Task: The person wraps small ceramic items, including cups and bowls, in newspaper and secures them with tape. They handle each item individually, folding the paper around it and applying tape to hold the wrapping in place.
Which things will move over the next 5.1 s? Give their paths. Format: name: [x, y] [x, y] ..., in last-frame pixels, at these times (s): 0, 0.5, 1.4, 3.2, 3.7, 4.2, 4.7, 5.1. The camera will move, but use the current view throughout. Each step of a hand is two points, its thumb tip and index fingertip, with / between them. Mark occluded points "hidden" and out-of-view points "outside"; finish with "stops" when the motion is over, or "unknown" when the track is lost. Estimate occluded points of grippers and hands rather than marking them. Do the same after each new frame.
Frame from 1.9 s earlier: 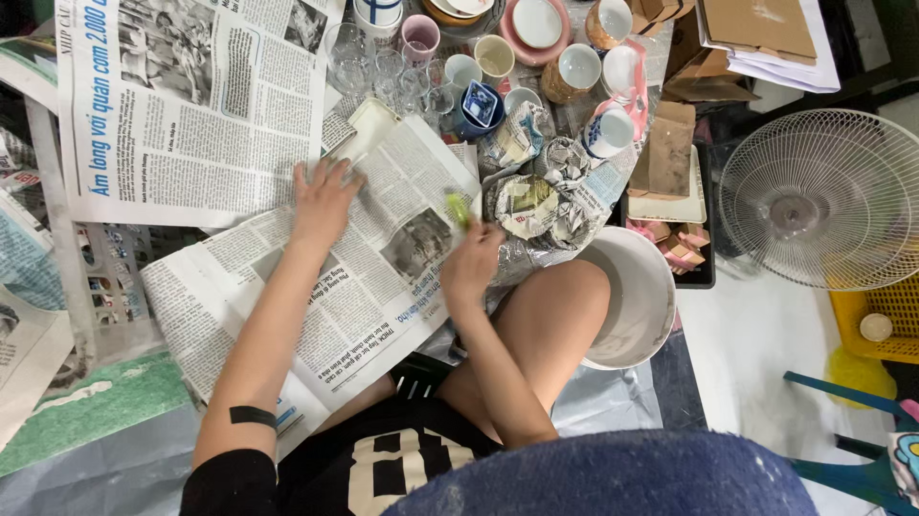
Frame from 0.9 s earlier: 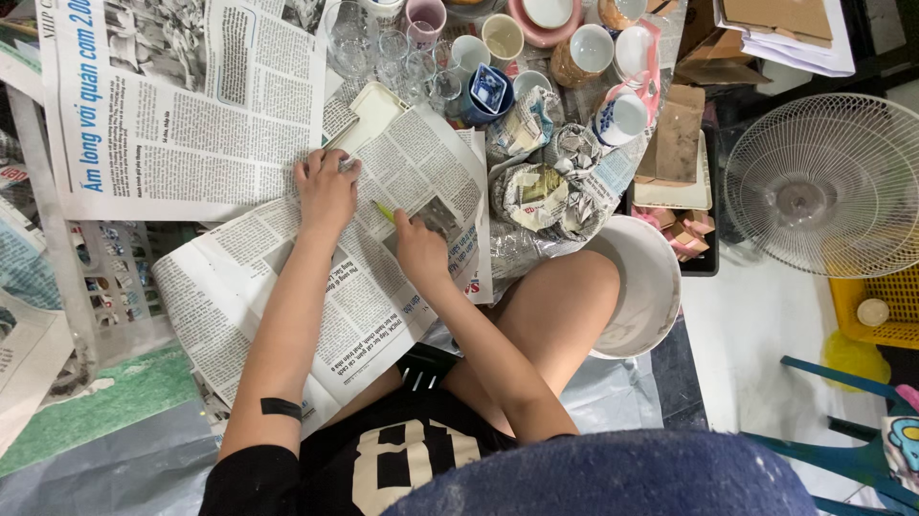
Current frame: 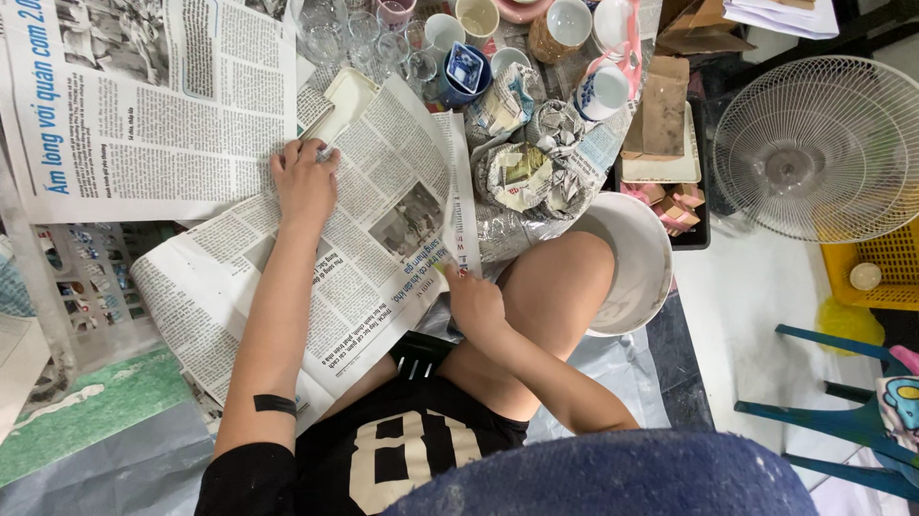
yellow-green utility knife: [442, 269] [476, 286] [495, 126] [626, 157] [449, 167] [445, 168] [440, 177] [400, 187]
large folded newspaper: [284, 291] [293, 283] [303, 282] hidden [173, 38] outside [145, 7] [169, 7]
small cut newspaper piece: [409, 165] [409, 165] [434, 160] [551, 129] [399, 196] [385, 194] [376, 195] [360, 193]
left hand: [333, 178]/[338, 158] [333, 171]/[339, 153] [373, 195]/[331, 143] unknown
right hand: [462, 289]/[455, 271] [488, 306]/[499, 291] [471, 154]/[494, 137] [586, 155]/[595, 159] [437, 201]/[460, 175] [423, 198]/[438, 190] [420, 206]/[447, 193] [403, 205]/[414, 183]

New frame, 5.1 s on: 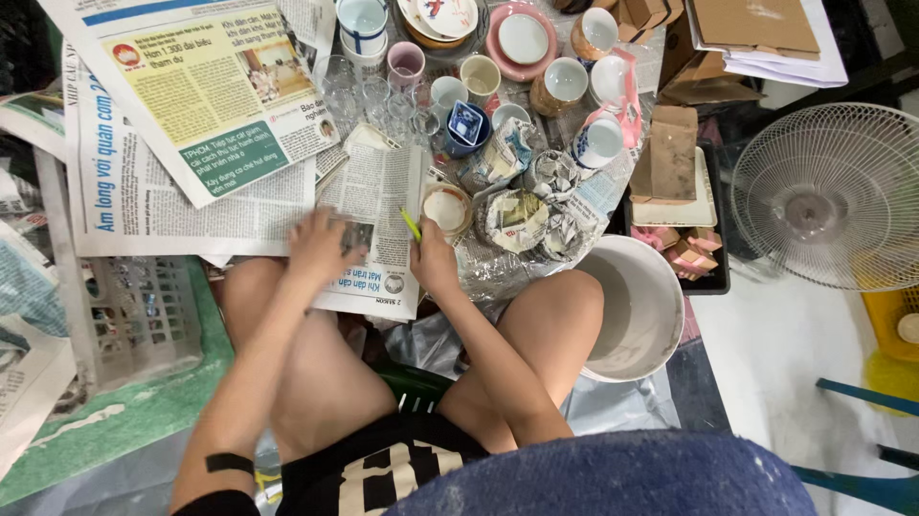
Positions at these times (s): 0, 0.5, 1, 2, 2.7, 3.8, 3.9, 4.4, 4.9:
yellow-green utility knife: [412, 225] [407, 204] [462, 213] stops
small cut newspaper piece: [373, 229] [379, 221] [393, 227] [377, 228] [370, 215] [389, 195] [398, 189] [402, 213] [383, 223]
small blue-and-white ceramic dish: [465, 122] [465, 122] [465, 122] [478, 121] [460, 153] [425, 181] [400, 197] [397, 212] [392, 225]
left hand: [366, 250]/[345, 215] [370, 246]/[352, 215] [395, 258]/[386, 234] [397, 260]/[387, 243] [428, 228]/[407, 209] [367, 212]/[380, 209] [363, 208]/[391, 215] [346, 211]/[353, 204] [352, 214]/[343, 204]
right hand: [413, 240]/[424, 220] [416, 232]/[426, 200] [555, 172]/[561, 159] [475, 144]/[475, 133] [462, 173]/[467, 160] [430, 206]/[430, 196] [408, 225]/[406, 213] [406, 231]/[401, 222] [402, 243]/[399, 237]

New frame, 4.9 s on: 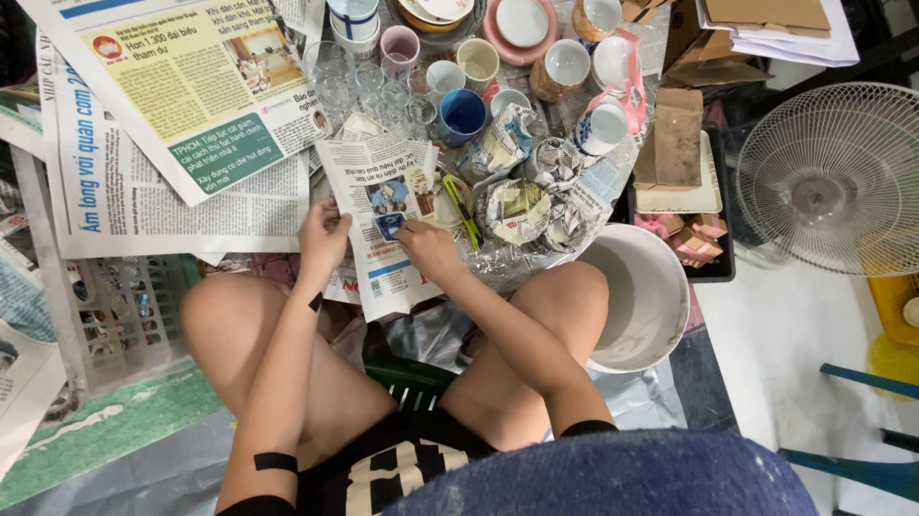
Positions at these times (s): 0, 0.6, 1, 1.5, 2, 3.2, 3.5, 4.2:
small cut newspaper piece: [382, 222] [369, 212] [374, 211] [375, 209] [378, 201] stops
left hand: [351, 214]/[342, 204] [364, 239]/[379, 219] [363, 245]/[379, 233] [371, 242]/[379, 235] [376, 238]/[381, 234] [385, 255]/[374, 206] [384, 250]/[365, 202] [384, 261]/[381, 225]
right hand: [401, 243]/[398, 237] [411, 224]/[406, 218] [405, 241]/[386, 220] [404, 243]/[386, 217] [405, 271]/[389, 229] [405, 248]/[399, 220] [404, 243]/[397, 223] [398, 240]/[392, 223]

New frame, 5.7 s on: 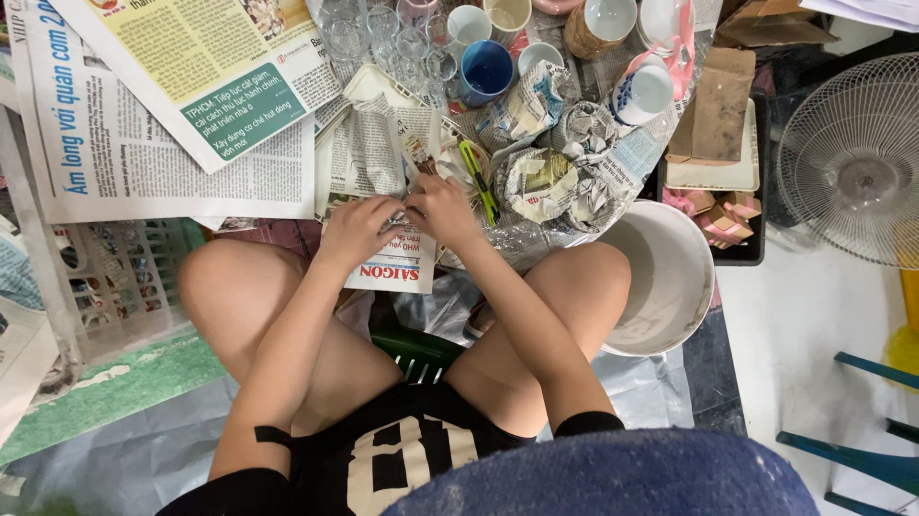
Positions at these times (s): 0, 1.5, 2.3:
right hand: [407, 215]/[411, 209] [418, 232]/[416, 216] [419, 210]/[415, 191]

